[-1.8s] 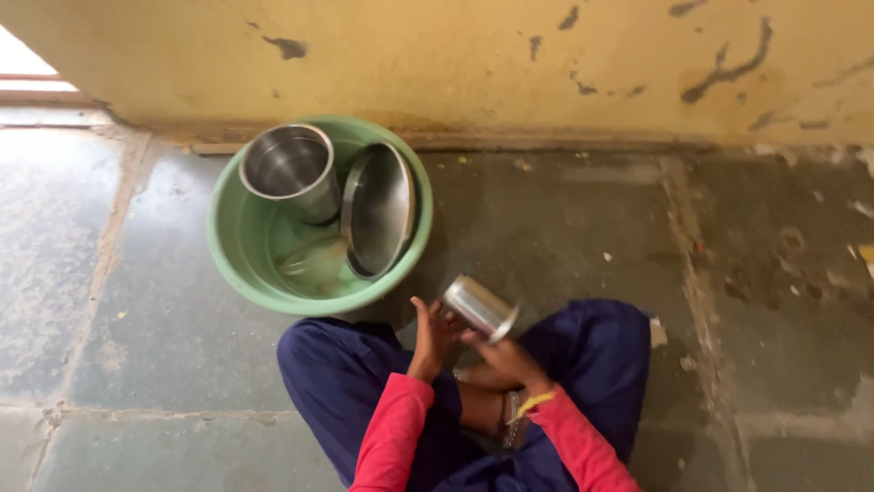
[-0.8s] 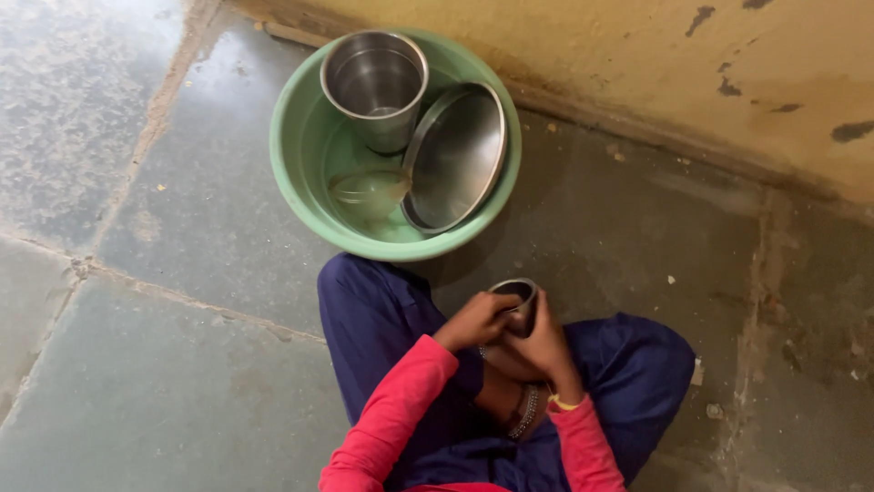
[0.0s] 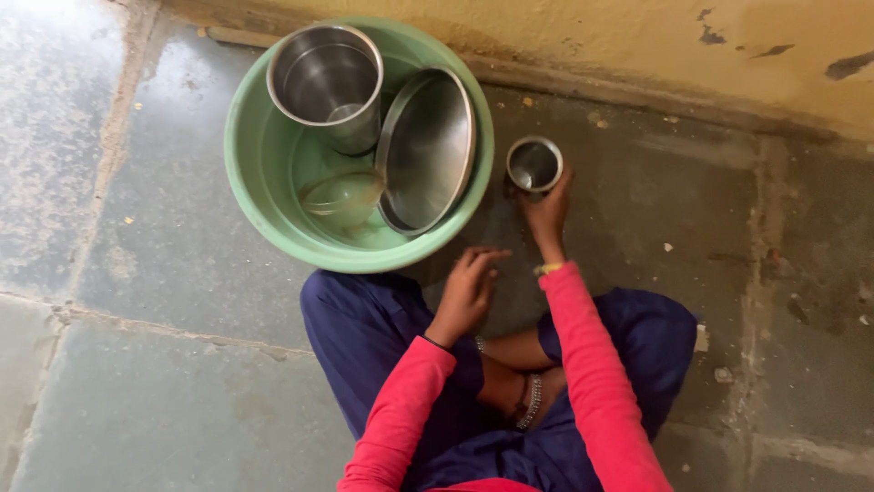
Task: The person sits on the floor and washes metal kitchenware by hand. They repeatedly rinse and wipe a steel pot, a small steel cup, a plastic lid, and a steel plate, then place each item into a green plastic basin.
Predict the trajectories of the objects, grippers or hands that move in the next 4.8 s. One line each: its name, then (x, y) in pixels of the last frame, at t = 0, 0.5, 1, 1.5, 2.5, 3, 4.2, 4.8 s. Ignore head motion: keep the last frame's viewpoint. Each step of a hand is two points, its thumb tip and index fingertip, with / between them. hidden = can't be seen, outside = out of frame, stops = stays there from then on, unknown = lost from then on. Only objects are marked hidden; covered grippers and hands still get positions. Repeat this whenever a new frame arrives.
small steel cup: (534, 167) (524, 150) stops
clear plastic dome lid: (341, 200) (341, 200) (326, 181) (511, 265) (508, 258) (528, 332) (515, 319) (609, 169)
left hand: (491, 272)/(504, 248) (494, 269)/(497, 255) (500, 280)/(496, 259) (461, 284)/(491, 238) (467, 275)/(516, 279) (515, 314)/(512, 302) (493, 308)/(490, 295) (504, 286)/(504, 271)
right hand: (515, 185)/(559, 156) (509, 187)/(527, 148) (352, 211)/(345, 201) (495, 309)/(511, 277) (514, 311)/(513, 292) (528, 326)/(526, 300) (544, 304)/(542, 299) (580, 199)/(589, 177)

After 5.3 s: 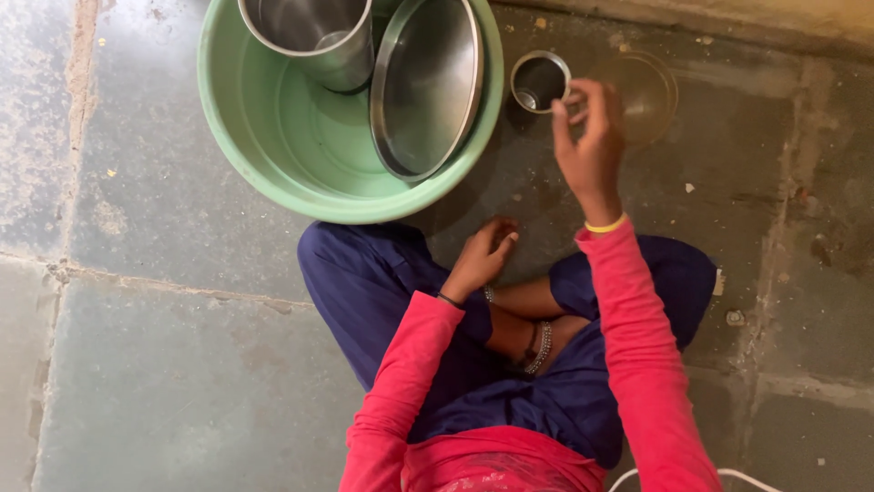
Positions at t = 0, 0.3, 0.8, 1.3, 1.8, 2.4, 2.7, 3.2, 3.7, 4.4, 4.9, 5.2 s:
round steel plate: (426, 86) (424, 84) (500, 81) (543, 225) (525, 212) (534, 225) (553, 233) (637, 310) (570, 214) (530, 207) (514, 181) (514, 181)
left hand: (514, 235)/(514, 221) (512, 235)/(511, 222) (521, 228)/(530, 219) (433, 245)/(468, 212) (417, 246)/(447, 208) (422, 256)/(459, 217) (456, 264)/(476, 220) (490, 310)/(505, 277) (461, 248)/(487, 238) (528, 282)/(545, 265) (533, 255)/(534, 230) (529, 242)/(534, 211)
right hand: (553, 109)/(570, 83) (467, 73)/(491, 42) (584, 68)/(590, 39) (633, 232)/(671, 200) (502, 318)/(506, 259) (537, 292)/(561, 221) (473, 348)/(465, 282) (697, 316)/(706, 258) (561, 260)/(593, 214) (575, 238)/(586, 204) (441, 141)/(435, 109) (328, 58)/(293, 25)

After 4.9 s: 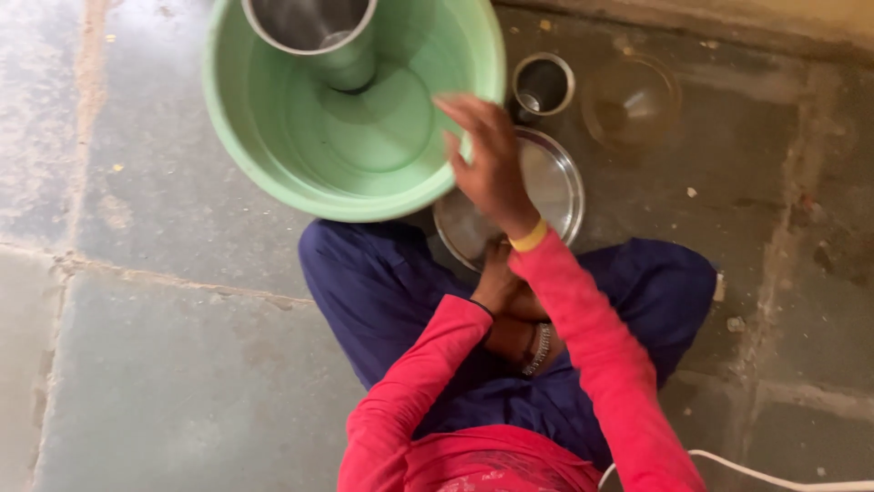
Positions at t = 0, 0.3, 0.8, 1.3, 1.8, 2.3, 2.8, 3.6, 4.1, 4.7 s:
tall steel pot with black base: (317, 27) (320, 11) (511, 131) (545, 279) (528, 265) (525, 259) (522, 243) (573, 228) (551, 289) (540, 278)
left hand: (537, 257)/(539, 232) (534, 243)/(539, 212) (491, 217)/(501, 186) (441, 228)/(491, 214) (438, 219)/(479, 203) (433, 214)/(476, 200) (426, 211)/(469, 194) (449, 238)/(478, 219) (528, 313)/(523, 300) (496, 283)/(479, 288)
right hand: (450, 138)/(445, 105) (341, 55)/(307, 21) (549, 200)/(555, 192) (502, 342)/(498, 296) (490, 365)/(491, 297) (481, 350)/(481, 287) (478, 344)/(487, 280) (587, 320)/(588, 310) (596, 314)/(575, 285) (512, 335)/(533, 237)

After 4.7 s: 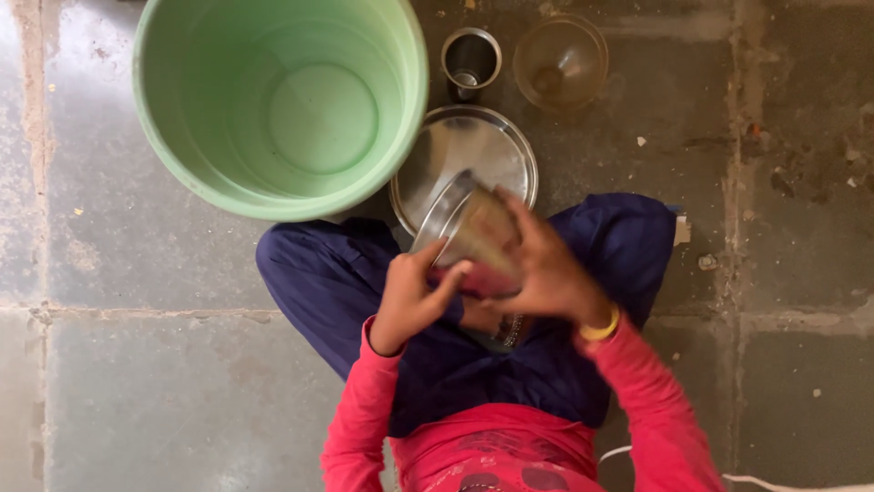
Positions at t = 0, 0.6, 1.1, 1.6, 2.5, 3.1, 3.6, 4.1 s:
small steel cup: (470, 60) (470, 60) (470, 60) (470, 60) (471, 69) (467, 204) (467, 210) (475, 220)
tall steel pot with black base: (477, 243) (462, 229) (490, 218) (686, 143) (649, 137) stops
left hand: (457, 259)/(443, 267) (468, 252)/(459, 257) (489, 294)/(509, 273) (460, 215)/(477, 201) (464, 225)/(475, 210) (444, 192)/(453, 182) (465, 209)/(458, 184) (450, 189)/(471, 192)
right hand: (482, 308)/(480, 206) (465, 299)/(483, 210) (488, 281)/(508, 209) (610, 172)/(672, 166) (477, 143)/(478, 103) (468, 230)/(469, 208) (452, 252)/(450, 233) (503, 218)/(491, 203)

